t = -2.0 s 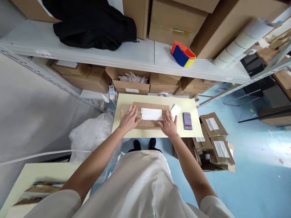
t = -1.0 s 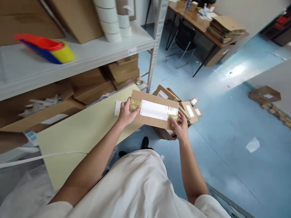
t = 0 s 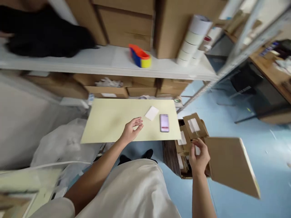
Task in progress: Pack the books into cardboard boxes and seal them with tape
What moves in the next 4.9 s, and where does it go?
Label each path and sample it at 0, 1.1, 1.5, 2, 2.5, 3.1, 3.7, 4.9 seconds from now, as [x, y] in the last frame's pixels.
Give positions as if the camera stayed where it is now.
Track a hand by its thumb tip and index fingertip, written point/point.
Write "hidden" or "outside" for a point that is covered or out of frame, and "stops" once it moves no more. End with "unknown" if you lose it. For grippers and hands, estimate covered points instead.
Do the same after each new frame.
green and white checkered book: hidden outside outside outside outside outside outside [111, 123]
left hand: [142, 126]/[141, 119] outside outside outside outside outside outside [96, 131]/[102, 127]
right hand: [191, 145]/[195, 139] [31, 216]/outside outside outside outside outside/[12, 208] outside [117, 121]/[120, 113]

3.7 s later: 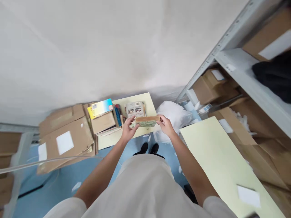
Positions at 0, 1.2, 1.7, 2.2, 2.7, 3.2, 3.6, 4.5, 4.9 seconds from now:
green and white checkered book: [147, 121] [253, 181] [258, 178] [259, 179] [263, 170] [257, 173] [253, 173] [258, 172] [247, 163]
left hand: [142, 126]/[139, 119] [241, 171]/[234, 165] [241, 171]/[234, 165] [239, 166]/[235, 164] [246, 161]/[236, 153] [238, 161]/[231, 155] [234, 160]/[228, 156] [242, 161]/[236, 156] [235, 153]/[226, 150]
right hand: [157, 122]/[155, 119] [274, 198]/[267, 184] [285, 194]/[272, 187] [286, 191]/outside [288, 174]/[279, 170] [290, 189]/[281, 181] [287, 189]/[277, 181] [281, 171]/[272, 167] [260, 181]/[250, 170]

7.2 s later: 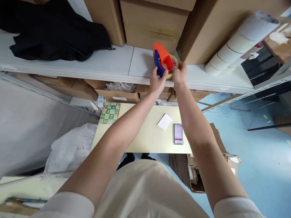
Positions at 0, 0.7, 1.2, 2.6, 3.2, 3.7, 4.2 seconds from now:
orange and blue tape dispenser: [164, 61] [156, 134] stops
left hand: [167, 70]/[160, 64] [154, 141]/[151, 137] [155, 145]/[152, 139] [108, 152]/[105, 148] [86, 165]/[90, 159] [68, 162]/[70, 161] [68, 167]/[57, 160]
right hand: [173, 64]/[173, 61] [159, 141]/[162, 136] [159, 144]/[162, 138] [131, 141]/[128, 139] [88, 159]/[89, 161] [73, 154]/[72, 154] [59, 160]/[56, 163]

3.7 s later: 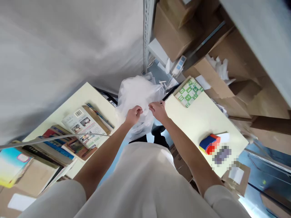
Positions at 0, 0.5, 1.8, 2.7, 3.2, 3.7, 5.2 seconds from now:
green and white checkered book: [189, 92] [189, 92] [189, 92] [189, 92] [188, 92] [204, 117] [196, 134]
translucent white wrapping sheet: hidden hidden [235, 152] [224, 137] [222, 124] [222, 124] [210, 136]
left hand: [141, 111]/[142, 111] [144, 117]/[138, 105] [183, 113]/[190, 103] [175, 123]/[174, 109] [181, 94]/[178, 93] [192, 118]/[190, 114] [184, 136]/[189, 130]
right hand: [149, 108]/[146, 107] [147, 109]/[141, 109] unknown

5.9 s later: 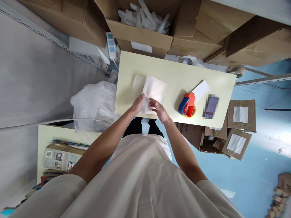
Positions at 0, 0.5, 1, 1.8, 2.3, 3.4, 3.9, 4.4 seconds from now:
green and white checkered book: [154, 95] [150, 94] [152, 97] [155, 97] [144, 96] [140, 90] [135, 68] [135, 69]
translucent white wrapping sheet: [149, 94] [146, 93] [151, 96] [152, 95] [142, 95] [138, 88] [133, 66] [133, 66]
left hand: [144, 94]/[147, 98] [138, 94]/[135, 89] [143, 96]/[141, 95] [149, 99]/[149, 96] [134, 94]/[138, 97] unknown
right hand: [155, 102]/[150, 99] [145, 103]/[144, 102] [157, 106]/[160, 102] [151, 105]/[157, 101] [147, 107]/[154, 101] [144, 106]/[149, 98] [138, 86]/[145, 78] [139, 89]/[145, 81]

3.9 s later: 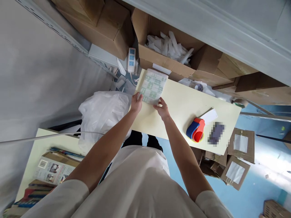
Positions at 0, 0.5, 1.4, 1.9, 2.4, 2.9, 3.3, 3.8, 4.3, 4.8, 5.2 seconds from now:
right hand: [154, 105]/[160, 97] [154, 108]/[160, 100] [174, 139]/[173, 134] [159, 145]/[158, 139] [107, 208]/[108, 195] outside outside outside outside outside outside

